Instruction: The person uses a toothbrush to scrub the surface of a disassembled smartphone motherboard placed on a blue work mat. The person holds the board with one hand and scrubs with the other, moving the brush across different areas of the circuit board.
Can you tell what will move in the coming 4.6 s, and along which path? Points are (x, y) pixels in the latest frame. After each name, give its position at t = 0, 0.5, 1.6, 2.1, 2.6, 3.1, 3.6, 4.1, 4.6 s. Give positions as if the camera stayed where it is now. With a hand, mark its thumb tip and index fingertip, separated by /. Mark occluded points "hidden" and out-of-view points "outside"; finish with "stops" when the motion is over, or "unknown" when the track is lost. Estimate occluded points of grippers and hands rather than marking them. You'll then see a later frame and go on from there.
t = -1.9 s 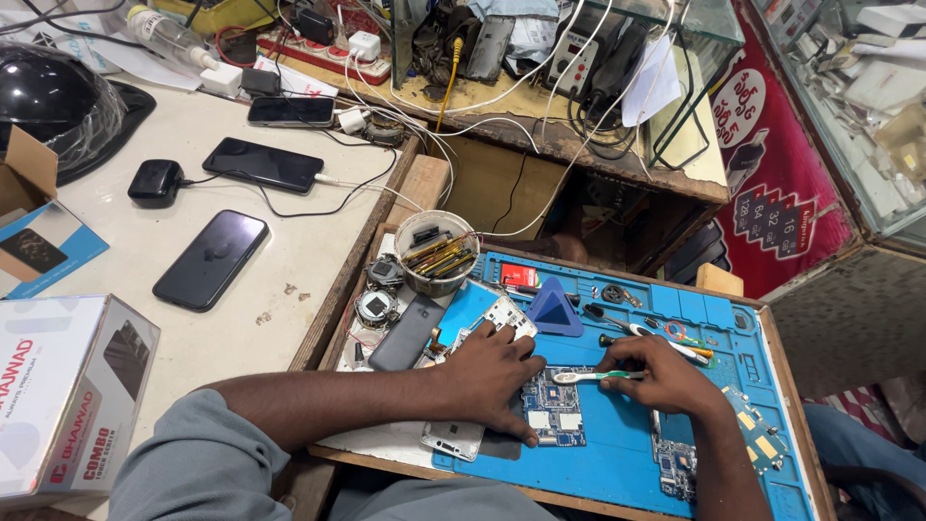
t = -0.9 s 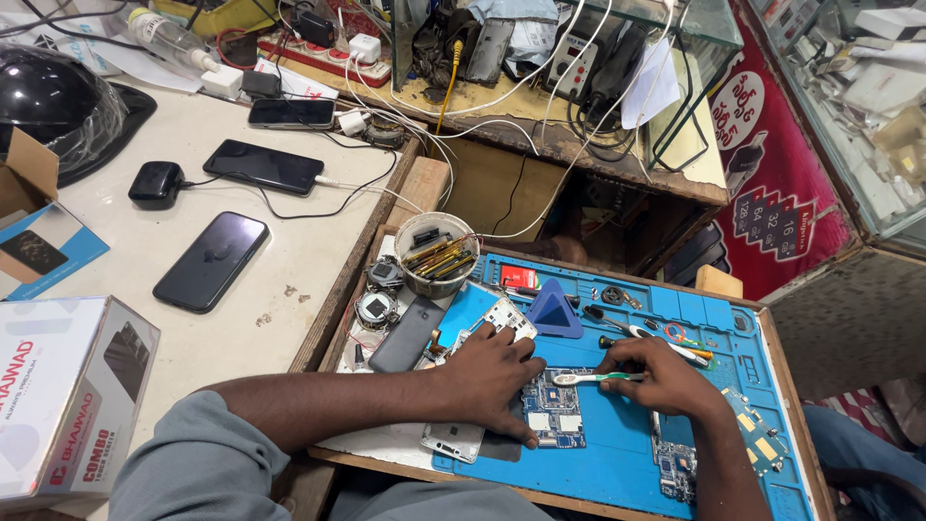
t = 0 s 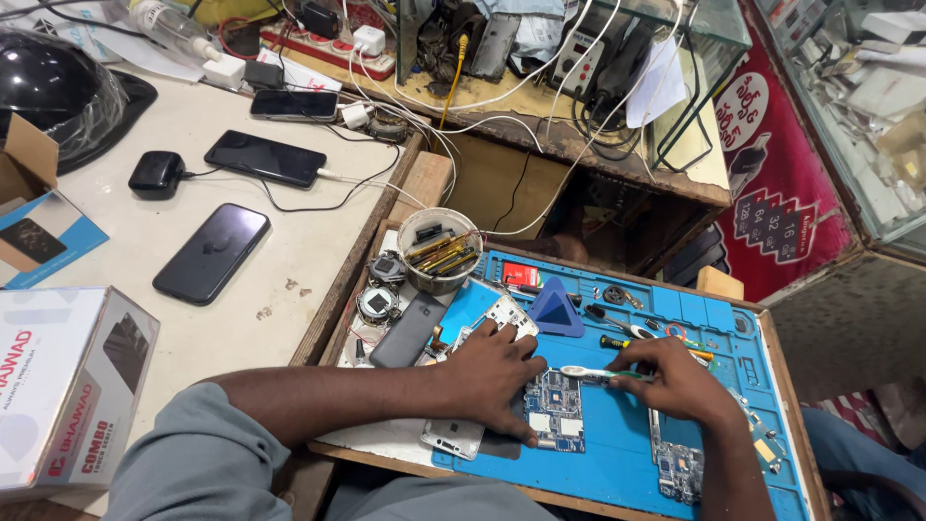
white and green toothbrush: (609, 375) (593, 394) (605, 382) (593, 386) stops

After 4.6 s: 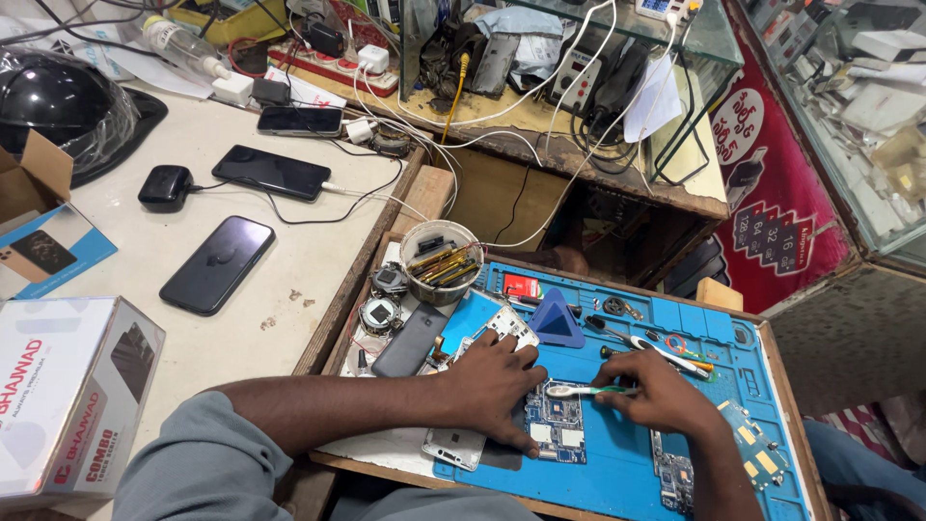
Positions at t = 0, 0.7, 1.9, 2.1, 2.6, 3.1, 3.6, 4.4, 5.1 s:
white and green toothbrush: (598, 389) (599, 388) (591, 388) (595, 383) (595, 387) (578, 389) (597, 385) (589, 386) (575, 392)

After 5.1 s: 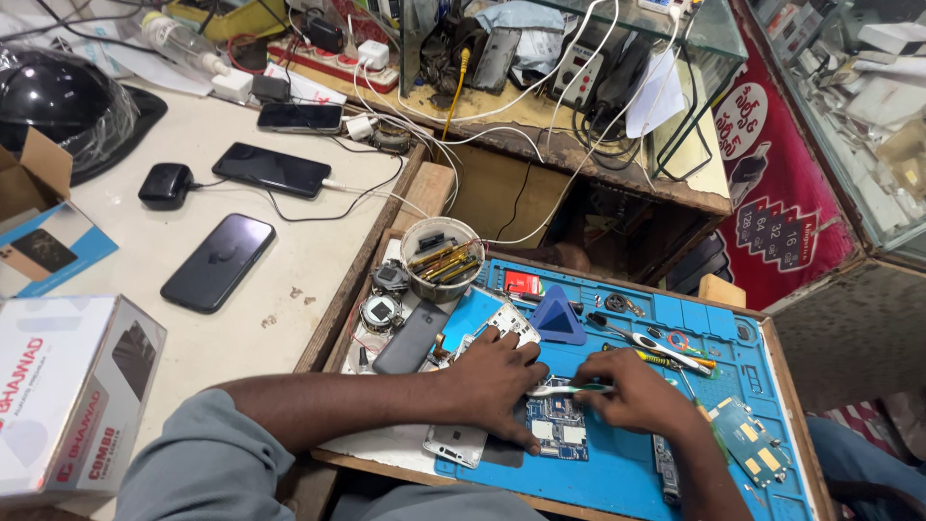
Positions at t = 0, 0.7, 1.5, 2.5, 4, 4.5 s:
white and green toothbrush: (576, 389) (586, 387) (599, 383) (591, 388) stops

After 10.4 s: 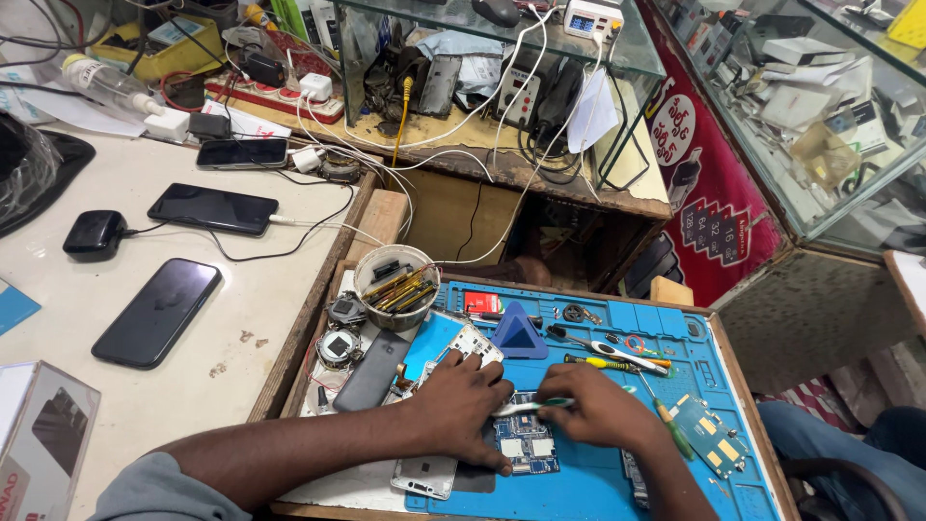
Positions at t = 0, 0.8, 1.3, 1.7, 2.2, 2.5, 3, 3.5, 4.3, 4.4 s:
white and green toothbrush: (538, 405) (550, 400) (543, 401) (536, 403) (551, 396) (554, 396) (537, 410) (617, 393) (587, 413) (560, 386)
right hand: (547, 416)/(544, 405) (550, 411)/(542, 399) (548, 412)/(544, 401) (544, 413)/(542, 401) (550, 407)/(547, 397) (550, 409)/(544, 397) (544, 420)/(543, 406) (616, 397)/(599, 388) (574, 397)/(571, 400) (561, 395)/(557, 382)

